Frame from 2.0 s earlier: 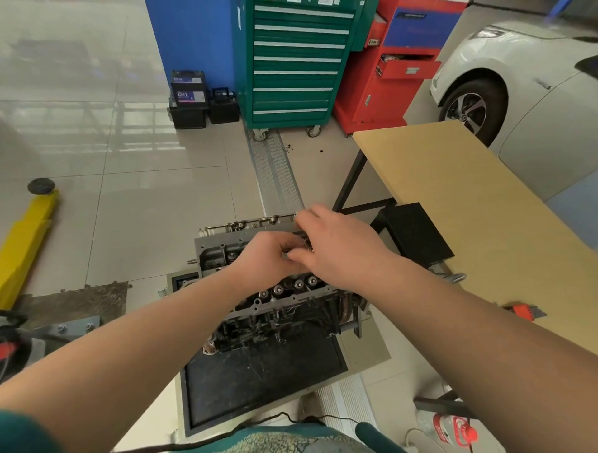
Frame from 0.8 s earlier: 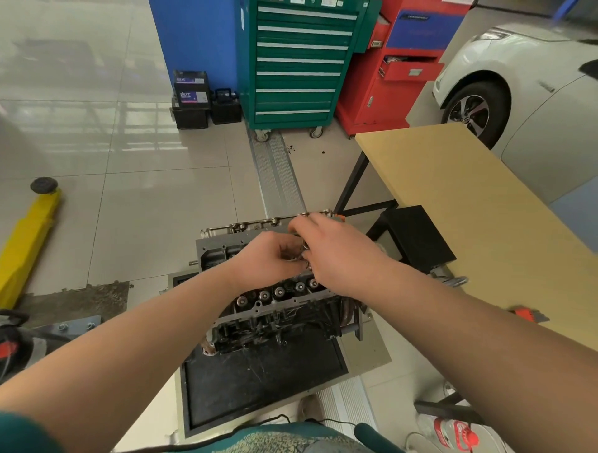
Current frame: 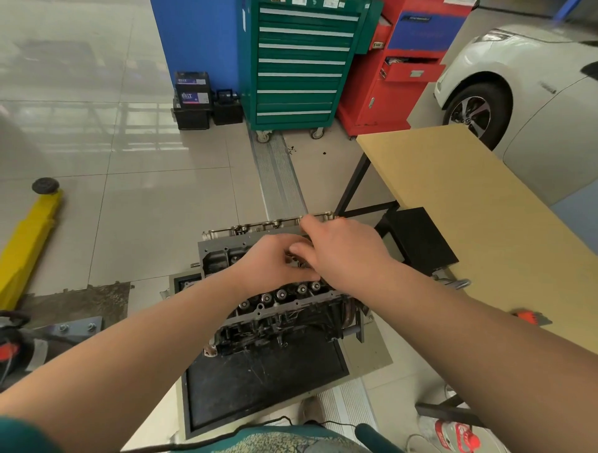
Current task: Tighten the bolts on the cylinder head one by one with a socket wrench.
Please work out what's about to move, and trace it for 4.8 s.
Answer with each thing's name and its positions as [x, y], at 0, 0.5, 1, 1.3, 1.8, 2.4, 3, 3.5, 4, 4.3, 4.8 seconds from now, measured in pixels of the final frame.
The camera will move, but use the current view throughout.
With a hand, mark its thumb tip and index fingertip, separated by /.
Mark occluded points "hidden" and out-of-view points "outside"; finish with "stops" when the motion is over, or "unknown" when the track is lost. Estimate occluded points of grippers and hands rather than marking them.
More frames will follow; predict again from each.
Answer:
chrome socket wrench extension bar: [299, 259] [310, 251] [302, 255] [302, 255] [304, 256] [309, 256] [304, 253] [303, 258] [297, 260] [307, 270] [303, 273]
left hand: [317, 273]/[317, 261] [309, 263]/[311, 263] [312, 274]/[313, 269] [313, 273]/[309, 268] [312, 271]/[305, 267] [306, 270]/[304, 266] [313, 273]/[311, 266] [312, 272]/[312, 260] [304, 272]/[305, 266] [279, 302]/[267, 256] [273, 292]/[267, 257]
right hand: [293, 242]/[306, 229] [299, 252]/[296, 233] [302, 257]/[312, 243] [295, 250]/[314, 243] [301, 262]/[302, 244] [293, 264]/[305, 242] [294, 249]/[314, 246] [302, 254]/[306, 241] [299, 258]/[300, 245] [306, 251]/[309, 244] [306, 263]/[308, 254]

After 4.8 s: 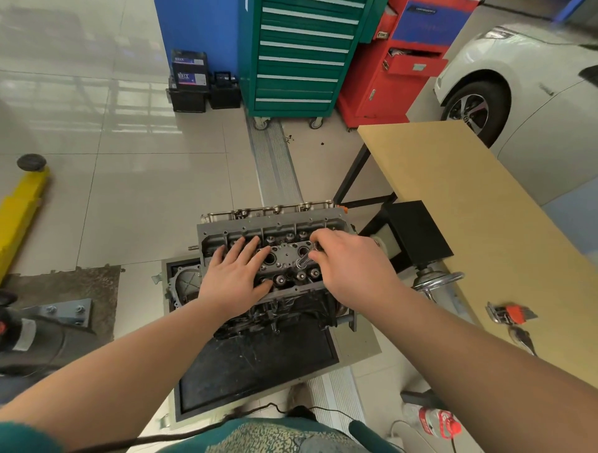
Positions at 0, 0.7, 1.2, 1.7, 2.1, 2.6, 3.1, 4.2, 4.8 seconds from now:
chrome socket wrench extension bar: [306, 258] [356, 246] [370, 240] [377, 242] [363, 244] [355, 242] [362, 228] [366, 226] [360, 230]
left hand: [273, 277]/[267, 243] [294, 285]/[288, 287] [296, 274]/[289, 267] [292, 286]/[289, 245] [322, 263]/[320, 242] [343, 262]/[350, 254] [369, 243]/[371, 228] [363, 248]/[366, 238] [363, 246]/[364, 240]
right hand: [310, 248]/[312, 239] [368, 228]/[366, 214] [376, 231]/[369, 215] [382, 230]/[368, 217] [370, 240]/[351, 230] [364, 236]/[352, 219] [356, 222]/[369, 218] [349, 216]/[370, 214] [352, 228]/[360, 221]

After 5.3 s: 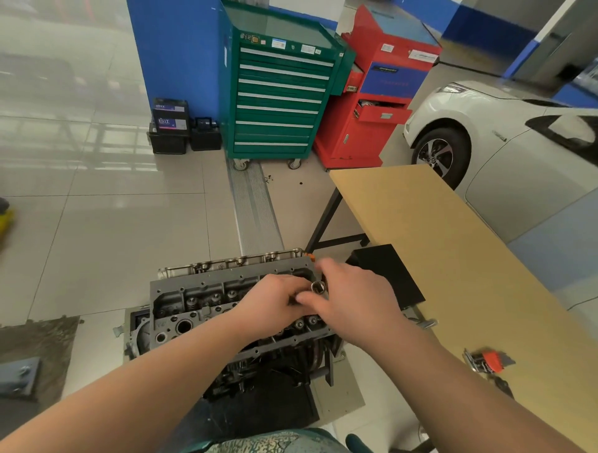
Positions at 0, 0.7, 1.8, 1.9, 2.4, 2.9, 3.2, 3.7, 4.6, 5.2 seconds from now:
right hand: [297, 290]/[314, 275] [301, 283]/[321, 275] [298, 280]/[323, 281] [297, 287]/[315, 270] [310, 294]/[311, 277] [304, 287]/[316, 281] [302, 297]/[305, 273] [299, 299]/[307, 282] [308, 298]/[308, 282] [298, 287]/[318, 283]

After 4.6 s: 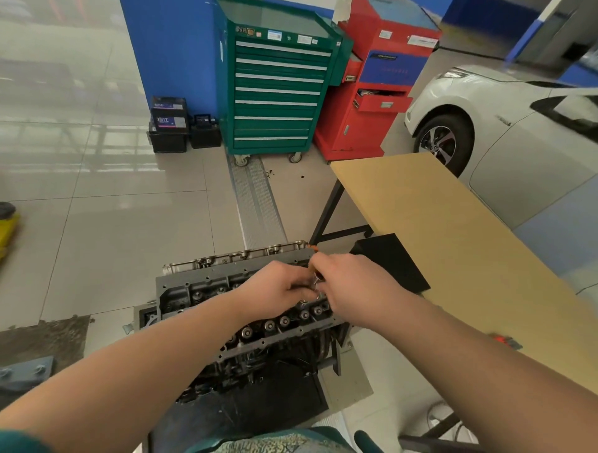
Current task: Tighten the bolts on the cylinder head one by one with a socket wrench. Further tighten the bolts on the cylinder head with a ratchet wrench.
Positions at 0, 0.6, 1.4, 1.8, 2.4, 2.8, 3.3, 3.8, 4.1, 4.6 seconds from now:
chrome socket wrench extension bar: [317, 282] [315, 282] [314, 283] [319, 284] [313, 282] [319, 280] [314, 279] [313, 276] [312, 276] [299, 276]
ratchet wrench with red and black handle: [513, 360] [513, 360] [513, 360] [513, 360] [513, 360] [513, 360] [513, 360] [570, 384] [584, 398] [585, 400]
left hand: [315, 291]/[314, 290] [324, 300]/[321, 297] [319, 297]/[320, 297] [321, 295]/[325, 294] [321, 298]/[330, 279] [316, 295]/[319, 300] [332, 278]/[329, 288] [334, 258]/[325, 266] [330, 262]/[329, 279] [323, 264]/[313, 268]
right hand: [312, 288]/[312, 273] [302, 278]/[322, 273] [307, 283]/[320, 277] [310, 289]/[318, 277] [303, 272]/[327, 275] [303, 277]/[331, 281] [392, 291]/[396, 306] [514, 378]/[529, 381] [524, 394]/[524, 386] [524, 393]/[518, 391]

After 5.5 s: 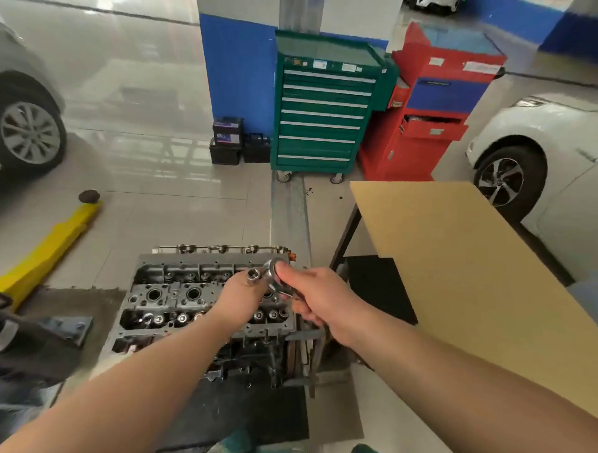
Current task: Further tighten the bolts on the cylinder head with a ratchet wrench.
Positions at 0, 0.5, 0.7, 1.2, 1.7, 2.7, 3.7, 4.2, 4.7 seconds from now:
ratchet wrench with red and black handle: [304, 299] [215, 279] [208, 276] [198, 252] [236, 255] [249, 277] [211, 336] [238, 328] [253, 320]
left hand: [270, 276]/[268, 296] [264, 286]/[272, 291] [262, 287]/[273, 292] [268, 283]/[277, 281] [272, 277]/[278, 279] [258, 294]/[268, 289] [258, 281]/[264, 299] [256, 279]/[264, 275] [256, 286]/[259, 288]
right hand: [278, 261]/[278, 294] [249, 258]/[256, 291] [247, 261]/[256, 292] [230, 255]/[257, 279] [273, 274]/[264, 263] [259, 287]/[247, 271] [244, 271]/[242, 261] [246, 277]/[244, 291] [242, 301]/[248, 305]

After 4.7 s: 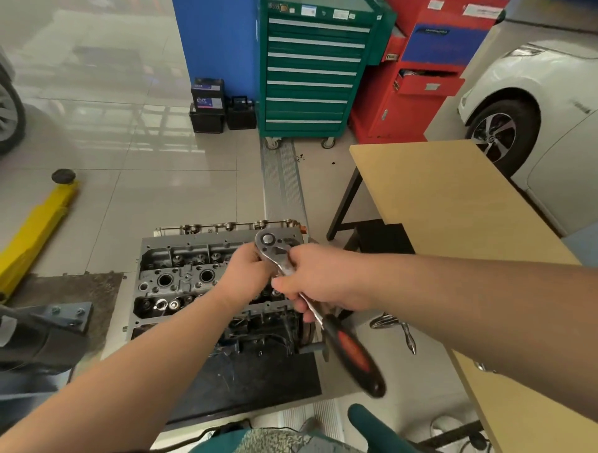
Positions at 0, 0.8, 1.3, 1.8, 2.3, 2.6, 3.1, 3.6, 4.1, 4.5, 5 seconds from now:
ratchet wrench with red and black handle: [320, 313] [322, 239] [318, 241] [343, 270] [335, 298] [306, 212] [312, 240] [322, 249] [339, 293] [316, 234] [315, 232]
left hand: [281, 265]/[286, 268] [282, 256]/[286, 260] [283, 261]/[284, 270] [279, 264]/[280, 267] [276, 266]/[285, 262] [290, 260]/[289, 266] [279, 259]/[283, 259] [278, 264]/[282, 261] [273, 270]/[280, 267] [282, 260]/[284, 244] [277, 260]/[273, 241]
right hand: [274, 284]/[280, 287] [293, 247]/[287, 237] [287, 249]/[284, 233] [278, 257]/[277, 243] [277, 268]/[285, 261] [288, 245]/[272, 234] [276, 256]/[263, 238] [280, 258]/[280, 239] [280, 270]/[286, 264] [285, 247]/[281, 231] [282, 251]/[285, 241]

